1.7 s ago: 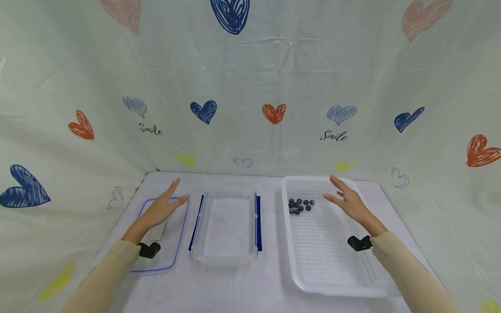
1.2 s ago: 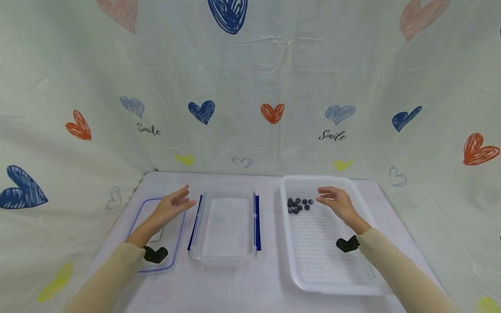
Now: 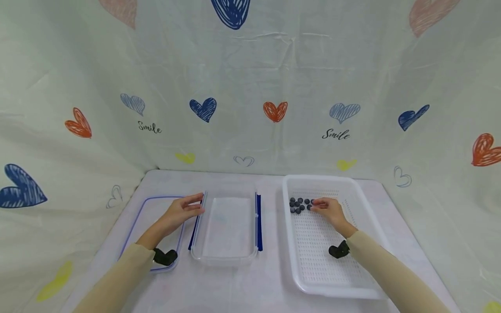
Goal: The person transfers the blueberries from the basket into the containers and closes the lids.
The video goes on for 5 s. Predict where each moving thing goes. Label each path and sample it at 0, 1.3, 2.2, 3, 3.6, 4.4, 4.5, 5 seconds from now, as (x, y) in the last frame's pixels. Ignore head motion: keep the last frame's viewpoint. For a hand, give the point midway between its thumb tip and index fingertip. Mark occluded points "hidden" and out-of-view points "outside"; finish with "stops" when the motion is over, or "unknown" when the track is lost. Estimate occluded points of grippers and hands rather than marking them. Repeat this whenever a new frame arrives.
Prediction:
blueberry: (309, 207) (309, 206) (313, 198) (306, 187) (290, 184) (262, 188) (258, 188) (242, 194)
right hand: (311, 207) (309, 209) (314, 200) (307, 188) (293, 185) (266, 189) (262, 190) (248, 195)

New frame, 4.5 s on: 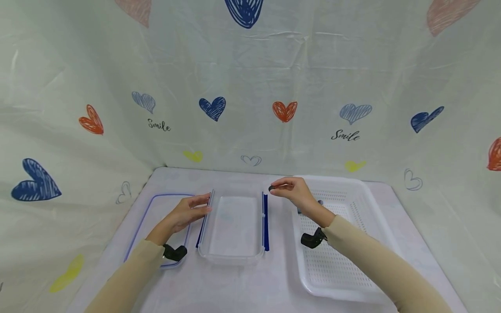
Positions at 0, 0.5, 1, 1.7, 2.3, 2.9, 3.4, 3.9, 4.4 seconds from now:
blueberry: (270, 188) (256, 193) (249, 196) (216, 242) stops
right hand: (270, 190) (256, 195) (250, 198) (250, 198) (257, 194) (269, 191) (279, 190) (289, 192) (300, 197)

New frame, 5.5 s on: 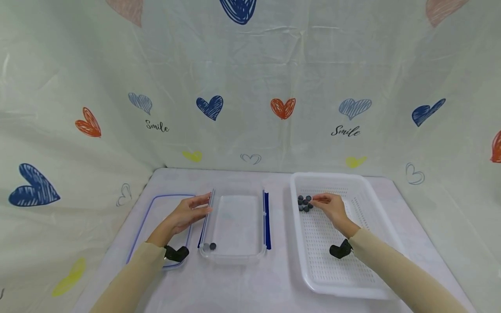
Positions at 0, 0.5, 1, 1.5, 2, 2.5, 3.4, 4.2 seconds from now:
blueberry: (310, 206) (310, 206) (311, 205) (311, 205) (311, 204) (312, 201) (312, 193) (300, 180)
right hand: (311, 202) (312, 205) (310, 205) (309, 206) (310, 205) (311, 202) (312, 195) (299, 180)

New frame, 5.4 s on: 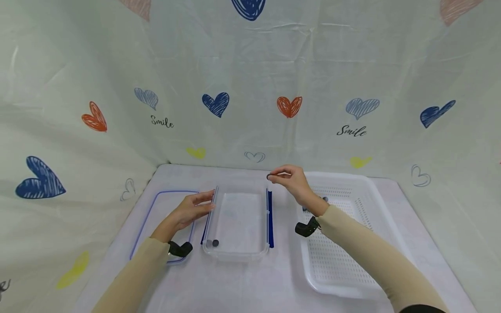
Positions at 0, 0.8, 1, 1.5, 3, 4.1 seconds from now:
blueberry: (268, 177) (254, 186) (252, 190) (245, 223) stops
right hand: (268, 177) (253, 187) (250, 190) (256, 185) (298, 185) (309, 202)

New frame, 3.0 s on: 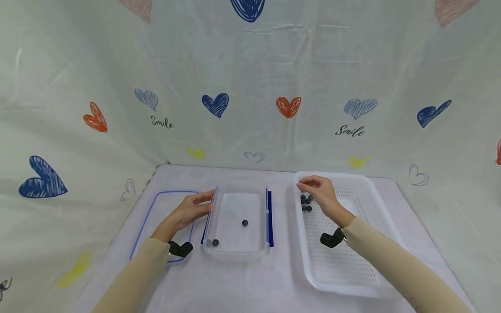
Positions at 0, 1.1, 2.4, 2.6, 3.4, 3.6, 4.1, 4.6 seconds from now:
blueberry: (309, 209) (309, 209) (308, 207) (309, 207) (310, 198) (311, 195) (312, 188) (308, 184)
right hand: (298, 184) (308, 202) (308, 210) (308, 210) (311, 200) (312, 196) (313, 189) (309, 185)

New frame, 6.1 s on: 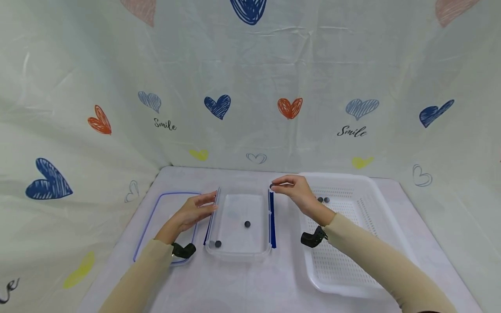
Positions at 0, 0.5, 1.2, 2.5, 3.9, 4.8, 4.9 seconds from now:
blueberry: (271, 186) (263, 193) (262, 227) stops
right hand: (270, 187) (262, 194) (263, 192) (303, 184) (306, 209) stops

